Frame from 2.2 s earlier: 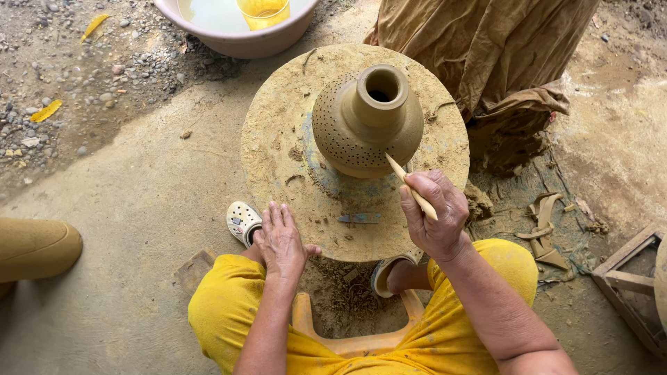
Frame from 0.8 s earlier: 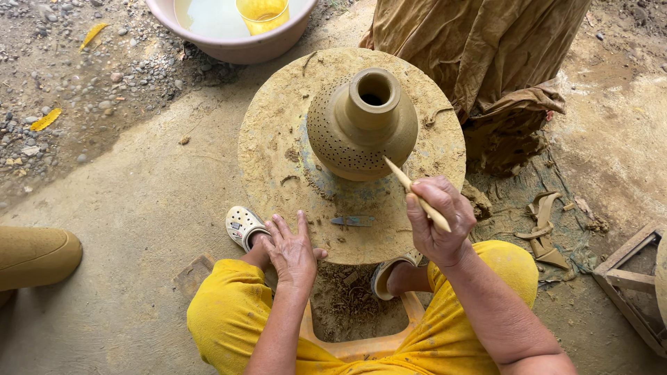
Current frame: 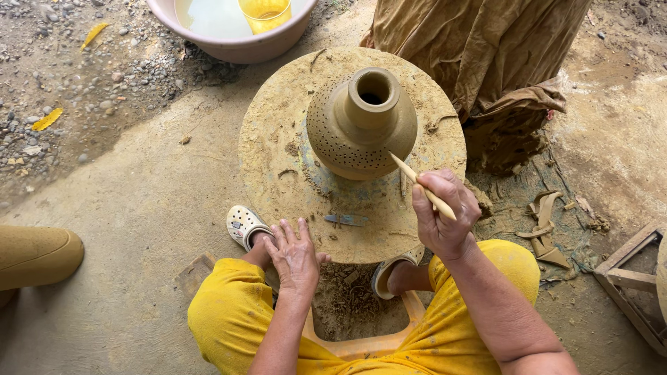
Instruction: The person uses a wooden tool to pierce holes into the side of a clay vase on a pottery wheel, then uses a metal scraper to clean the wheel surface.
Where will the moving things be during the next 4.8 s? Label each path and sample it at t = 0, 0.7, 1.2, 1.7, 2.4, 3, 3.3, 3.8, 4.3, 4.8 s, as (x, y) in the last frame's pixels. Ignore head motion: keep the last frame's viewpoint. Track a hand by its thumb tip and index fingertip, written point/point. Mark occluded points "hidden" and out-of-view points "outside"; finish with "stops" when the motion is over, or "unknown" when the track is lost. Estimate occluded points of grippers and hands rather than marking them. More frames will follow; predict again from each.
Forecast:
pointed wooden tool: (423, 186) (416, 199) (405, 204) (412, 199) (412, 189) (409, 200) (408, 209) (410, 196) (410, 188) (415, 185)
left hand: (324, 262)/(299, 226) (322, 262)/(297, 221) (322, 261)/(294, 219) (324, 262)/(288, 214) (323, 263)/(288, 213) (316, 263)/(290, 218) (328, 264)/(294, 221) (327, 264)/(297, 215) (320, 265)/(292, 212) (316, 250)/(289, 209)
right hand: (415, 181)/(419, 176) (408, 194)/(413, 193) (397, 201)/(400, 199) (404, 195)/(410, 191) (403, 183)/(408, 180) (401, 199)/(406, 197) (400, 203)/(403, 203) (402, 194)/(406, 191) (401, 185)/(407, 183) (407, 180)/(409, 179)

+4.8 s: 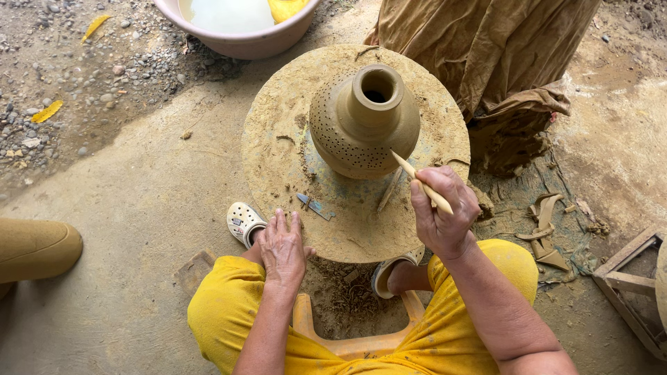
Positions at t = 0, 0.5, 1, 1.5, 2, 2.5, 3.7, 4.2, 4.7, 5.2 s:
pointed wooden tool: (422, 182) (414, 199) (412, 197) (415, 196) (412, 187) (418, 176) (412, 188) (414, 192) (409, 192) (409, 188)
left hand: (319, 247)/(292, 205) (326, 259)/(293, 211) (296, 245)/(293, 211) (324, 258)/(292, 220) (319, 256)/(292, 224) (325, 257)/(288, 213) (321, 250)/(294, 207) (327, 251)/(299, 213) (326, 253)/(293, 208) (318, 250)/(285, 204)
right hand: (414, 177)/(416, 175) (405, 195)/(410, 194) (402, 195)/(407, 191) (407, 193)/(411, 191) (400, 185)/(406, 182) (408, 176)/(413, 173) (401, 187)/(406, 184) (404, 190)/(409, 187) (400, 191)/(405, 188) (398, 184)/(404, 180)

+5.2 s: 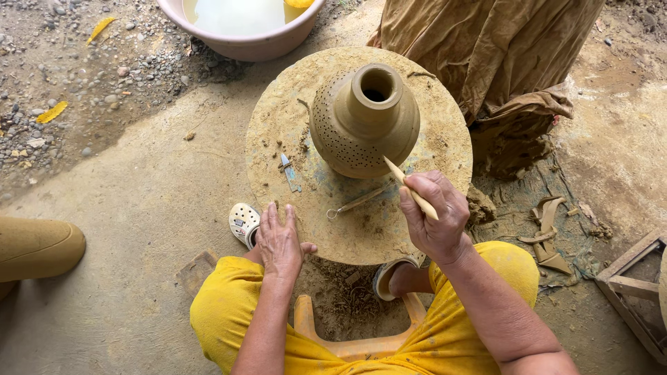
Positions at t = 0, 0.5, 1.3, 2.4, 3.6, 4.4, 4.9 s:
pointed wooden tool: (411, 187) (418, 178) (410, 191) (399, 179) (419, 172) (411, 187) (417, 180)
left hand: (319, 250)/(286, 203) (320, 252)/(289, 205) (314, 249)/(285, 201) (312, 247)/(285, 208) (316, 256)/(283, 203) (310, 249)/(276, 205) (304, 247)/(274, 206)
right hand: (400, 184)/(406, 180) (408, 175)/(413, 169) (400, 186)/(405, 182) (389, 179)/(395, 174) (410, 169)/(414, 166) (404, 183)/(407, 179) (408, 175)/(410, 173)

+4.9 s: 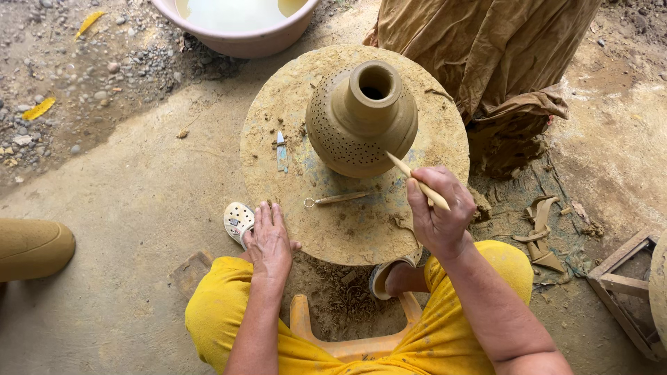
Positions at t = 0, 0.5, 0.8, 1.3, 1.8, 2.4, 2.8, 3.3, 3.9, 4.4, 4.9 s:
pointed wooden tool: (418, 181) (410, 169) (417, 171) (411, 189) (414, 176) (416, 176) (407, 185) (412, 183) (414, 185) (404, 176) (414, 173)
left hand: (302, 248)/(271, 207) (304, 245)/(273, 203) (314, 253)/(270, 200) (311, 251)/(278, 211) (310, 252)/(273, 207) (306, 244)/(287, 225) (298, 246)/(280, 215) (308, 249)/(274, 208) (310, 243)/(281, 208) (308, 247)/(277, 210) (310, 250)/(274, 207)
right hand: (409, 176)/(411, 175) (399, 168)/(404, 162) (409, 167)/(414, 164) (402, 184)/(409, 181) (404, 173)/(410, 171) (408, 173)/(414, 171) (397, 184)/(403, 180) (402, 179)/(405, 177) (402, 179)/(403, 182) (394, 175)/(399, 170) (406, 171)/(410, 166)

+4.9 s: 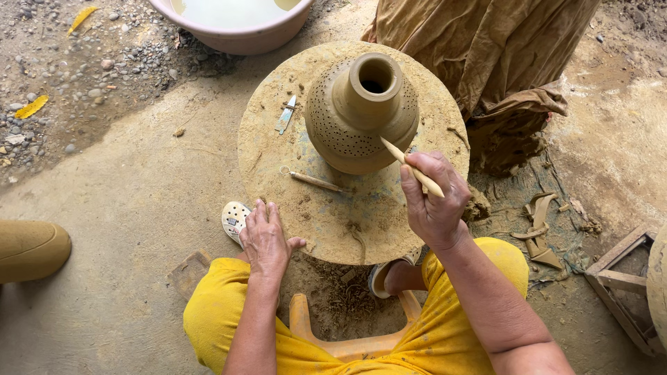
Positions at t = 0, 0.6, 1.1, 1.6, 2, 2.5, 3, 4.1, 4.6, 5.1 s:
pointed wooden tool: (413, 168) (409, 173) (420, 172) (409, 175) (424, 175) (418, 169) (419, 162) (424, 158) (432, 166) (430, 155)
left hand: (307, 247)/(271, 205) (313, 245)/(276, 204) (306, 244)/(270, 201) (303, 240)/(278, 206) (304, 242)/(276, 208) (304, 240)/(283, 214) (291, 234)/(273, 202) (305, 235)/(275, 202) (301, 232)/(274, 198) (295, 230)/(270, 194)
right hand: (404, 166)/(409, 161) (399, 171)/(406, 166) (411, 164)/(415, 161) (397, 171)/(402, 169) (417, 169)/(416, 169) (408, 163)/(414, 159) (409, 161)/(413, 158) (415, 158)/(420, 152) (422, 161)/(427, 158) (420, 151)/(424, 148)

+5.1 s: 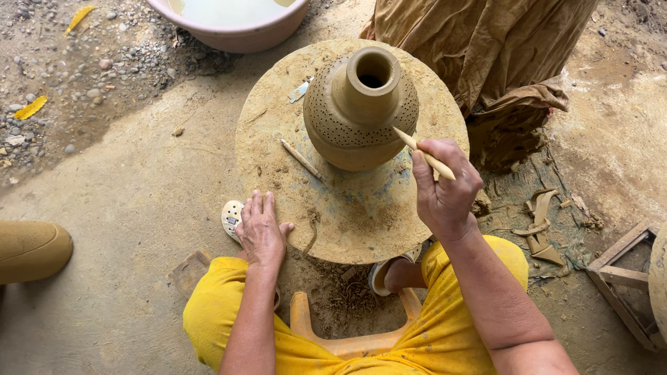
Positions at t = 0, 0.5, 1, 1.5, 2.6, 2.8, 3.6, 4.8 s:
pointed wooden tool: (424, 153) (428, 155) (435, 160) (436, 150) (481, 181) (427, 254) (446, 309) (175, 360)
round pottery wheel: (352, 151) (352, 152) (352, 151) (350, 150) (356, 143) (344, 139) (358, 174) (358, 174)
clay vase: (361, 109) (360, 110) (361, 109) (359, 107) (364, 98) (346, 88) (369, 142) (369, 142)
left hand: (293, 231)/(268, 195) (292, 230)/(267, 193) (291, 228)/(266, 191) (286, 225)/(263, 186) (276, 197)/(245, 196) (268, 193)/(231, 197) (406, 331)/(402, 322) (177, 347)/(179, 332)
right hand: (414, 150)/(418, 147) (419, 149)/(424, 148) (426, 154)/(429, 150) (427, 146)/(430, 142) (480, 182)/(475, 176) (424, 261)/(418, 248) (455, 299)/(444, 297) (416, 335)/(418, 338)

